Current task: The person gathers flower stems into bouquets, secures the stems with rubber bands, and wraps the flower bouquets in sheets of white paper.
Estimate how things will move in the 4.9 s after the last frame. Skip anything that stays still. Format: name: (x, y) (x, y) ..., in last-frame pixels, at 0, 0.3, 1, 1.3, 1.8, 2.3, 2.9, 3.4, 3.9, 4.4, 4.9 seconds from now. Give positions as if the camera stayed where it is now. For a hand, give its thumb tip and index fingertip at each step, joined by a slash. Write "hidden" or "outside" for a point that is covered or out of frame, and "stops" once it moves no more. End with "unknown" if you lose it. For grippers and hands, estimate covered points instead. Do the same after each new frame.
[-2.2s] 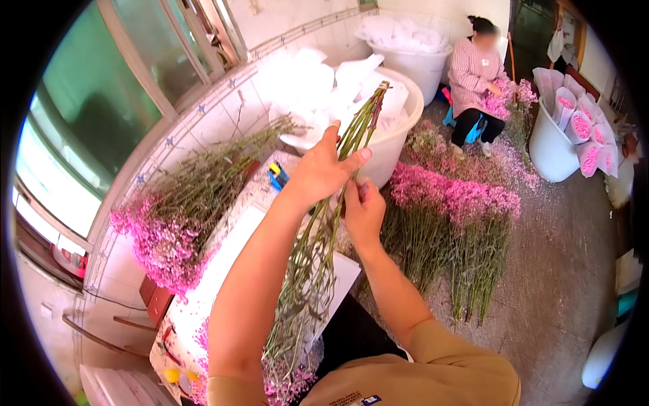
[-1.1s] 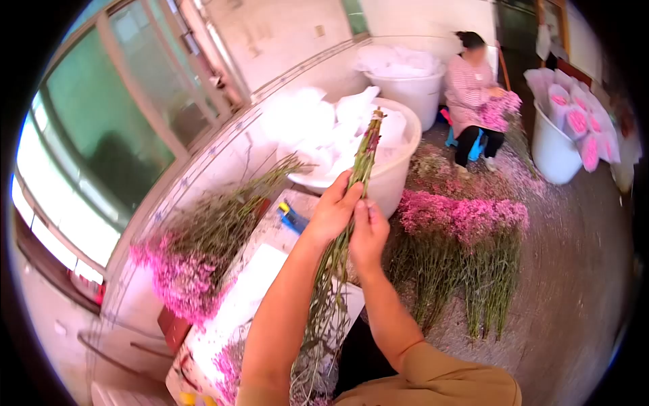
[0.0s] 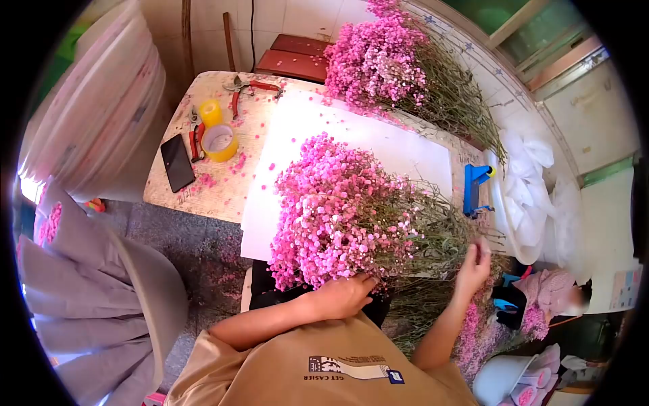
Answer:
bouquet of pink baby's breath: (365, 218) (340, 215) (328, 199) (336, 188) (337, 173) (332, 182) (344, 164) (327, 200) (328, 198) (320, 192) (396, 201)
left hand: (369, 302)/(375, 280) (369, 302)/(375, 284) (369, 271)/(375, 259) (369, 290)/(369, 281) (342, 214)/(348, 215) (345, 218)/(344, 227) (331, 223)/(332, 217) (322, 233)/(326, 220) (324, 227)/(323, 218) (331, 222)/(331, 216) (321, 277)/(319, 269)
right hand: (474, 247)/(482, 239) (347, 217)/(357, 191) (355, 185)/(360, 165) (352, 171)/(357, 154) (357, 151)/(361, 137) (385, 151)/(398, 124) (328, 116)/(339, 114) (324, 157)/(338, 159) (344, 167)/(339, 161) (340, 178)/(342, 160) (340, 201)/(361, 133)

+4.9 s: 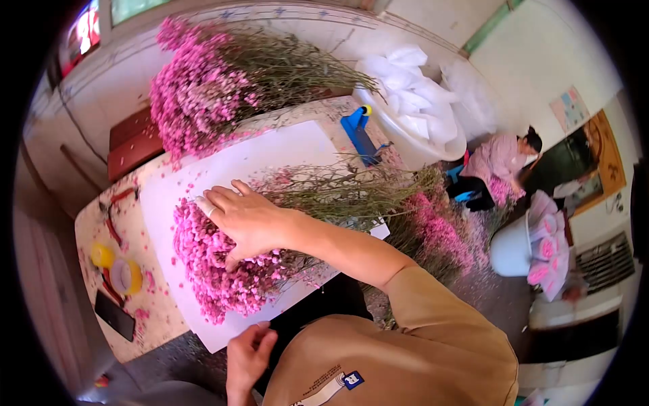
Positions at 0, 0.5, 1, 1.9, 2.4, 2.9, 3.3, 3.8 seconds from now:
bouquet of pink baby's breath: (279, 228) (327, 216) (301, 210) (336, 210) (289, 223) (255, 222) (276, 217) (270, 211)
large roll of yellowish tape: (125, 276) (125, 276) (125, 276) (125, 276) (125, 276) (125, 276) (125, 276) (143, 283)
left hand: (273, 334)/(268, 326) (287, 212)/(270, 182) (275, 223)/(262, 200) (419, 199)/(413, 183) (424, 211)/(417, 203) (420, 219)/(416, 201) (218, 211)/(204, 189) (156, 296)/(154, 287)
right hand: (233, 266)/(203, 195) (395, 237)/(408, 183) (390, 187)/(377, 168) (439, 194)/(434, 174) (493, 184)/(478, 162) (495, 167)/(490, 181) (481, 172)/(479, 186) (476, 177)/(474, 189)

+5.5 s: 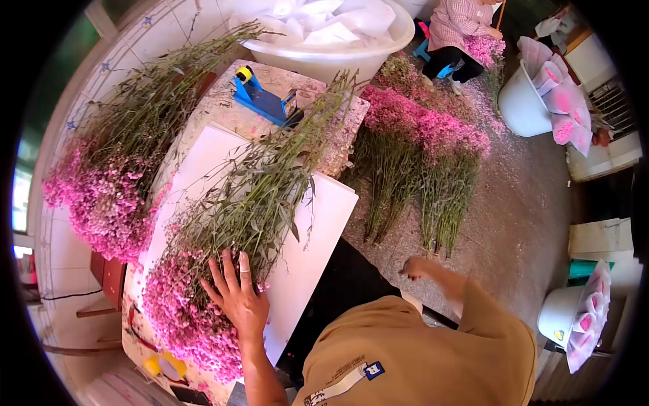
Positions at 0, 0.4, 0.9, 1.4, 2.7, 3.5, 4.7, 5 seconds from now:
bouquet of pink baby's breath: (238, 233) (253, 213) hidden hidden (340, 131) (333, 155) (207, 298) (198, 324)
thin rubber band: hidden hidden hidden hidden (397, 73) (426, 85) hidden hidden
right hand: (399, 273)/(408, 276) (378, 213)/(381, 212) unknown

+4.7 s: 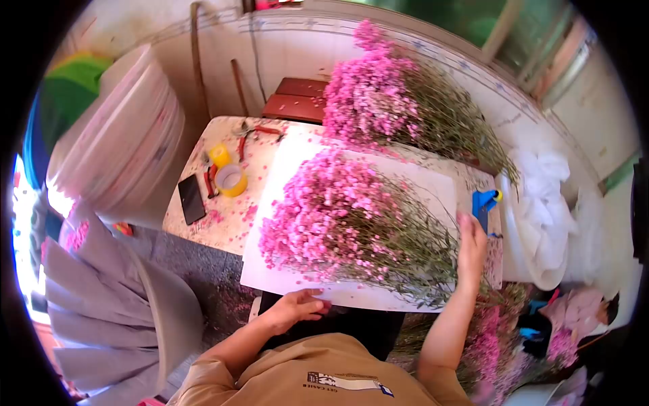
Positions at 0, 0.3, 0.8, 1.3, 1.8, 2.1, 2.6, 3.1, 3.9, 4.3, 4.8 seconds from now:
bouquet of pink baby's breath: (360, 225) (322, 217) (298, 239) (314, 228) (302, 232) (302, 233) (303, 233) (301, 232) (305, 236) stops
left hand: (322, 303)/(324, 294) (290, 262)/(296, 253) (302, 256)/(313, 250) (269, 244)/(270, 240) (274, 216)/(273, 213) (274, 224)/(273, 216) (269, 219)/(269, 218) (272, 221)/(272, 223) (278, 218)/(275, 215) (281, 200)/(280, 198) (286, 202)/(285, 202)
right hand: (466, 217)/(462, 215) (349, 148)/(360, 157) (311, 277)/(298, 225) (323, 234)/(310, 204) (320, 244)/(305, 205) (321, 244)/(305, 206) (323, 244)/(308, 207) (317, 244)/(307, 210) stops

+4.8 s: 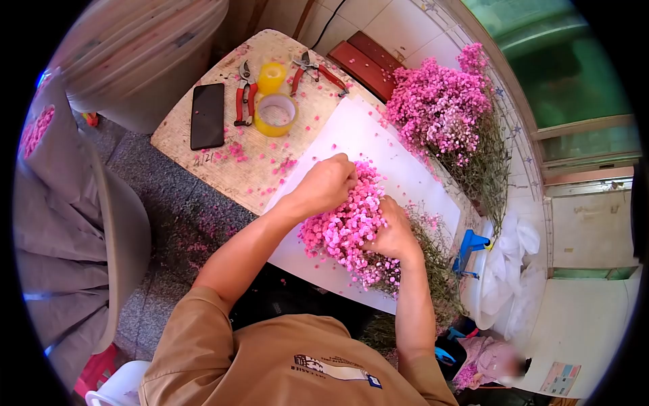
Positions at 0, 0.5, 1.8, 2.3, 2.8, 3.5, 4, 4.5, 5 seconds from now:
bouquet of pink baby's breath: (360, 228) (355, 224) (356, 246) (354, 244) (351, 232) (351, 254) (356, 255) (358, 253) (364, 244)
left hand: (353, 182)/(350, 180) (320, 177)/(326, 150) (331, 190)/(335, 186) (325, 211)/(324, 207) (259, 256)/(269, 240) (319, 218)/(315, 218) (328, 222)/(323, 220) (325, 198)/(322, 200) (276, 307)/(284, 296)
right hand: (362, 240)/(373, 202) (367, 243)/(378, 207) (364, 265)/(394, 232) (363, 262)/(391, 227) (374, 244)/(387, 194) (363, 272)/(392, 238) (371, 278)/(399, 244) (376, 270)/(403, 238) (393, 229)/(403, 180)

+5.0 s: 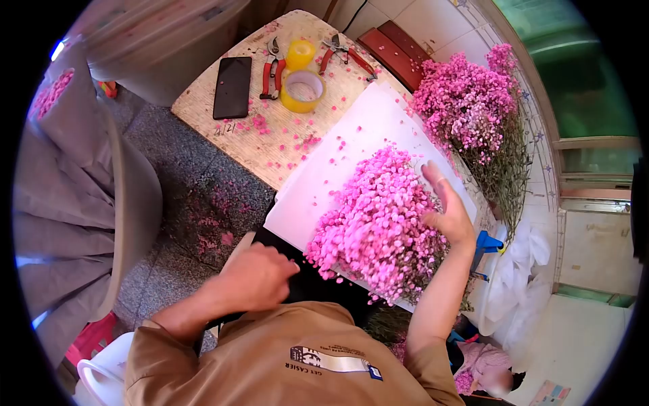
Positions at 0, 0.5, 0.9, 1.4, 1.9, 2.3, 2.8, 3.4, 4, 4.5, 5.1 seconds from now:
bouquet of pink baby's breath: (383, 228) (375, 243) (373, 240) (360, 209) (358, 225) (400, 270) (420, 330) (440, 343) (523, 301) (361, 235) (352, 231)
sheet of white wrapping paper: (367, 183) (367, 183) (367, 183) (367, 183) (367, 183) (374, 196) (421, 219) (445, 217) (387, 213) (367, 198) (366, 199)
left hand: (286, 285)/(295, 274) (367, 267)/(367, 237) (367, 254)/(366, 233) (312, 275)/(314, 270) (329, 280)/(336, 271) (336, 288)/(341, 279) (385, 261)/(386, 262) (444, 266)/(454, 266) (358, 296)/(364, 282) (346, 292)/(343, 285) (337, 288)/(335, 282)
right hand: (414, 215)/(427, 168) (383, 219)/(389, 195) (363, 246)/(376, 195) (360, 211)/(362, 167) (355, 228)/(356, 177) (409, 274)/(415, 239) (428, 336)/(438, 328) (450, 351)/(454, 350) (498, 315)/(522, 294) (365, 237)/(368, 198) (353, 227)/(352, 187)

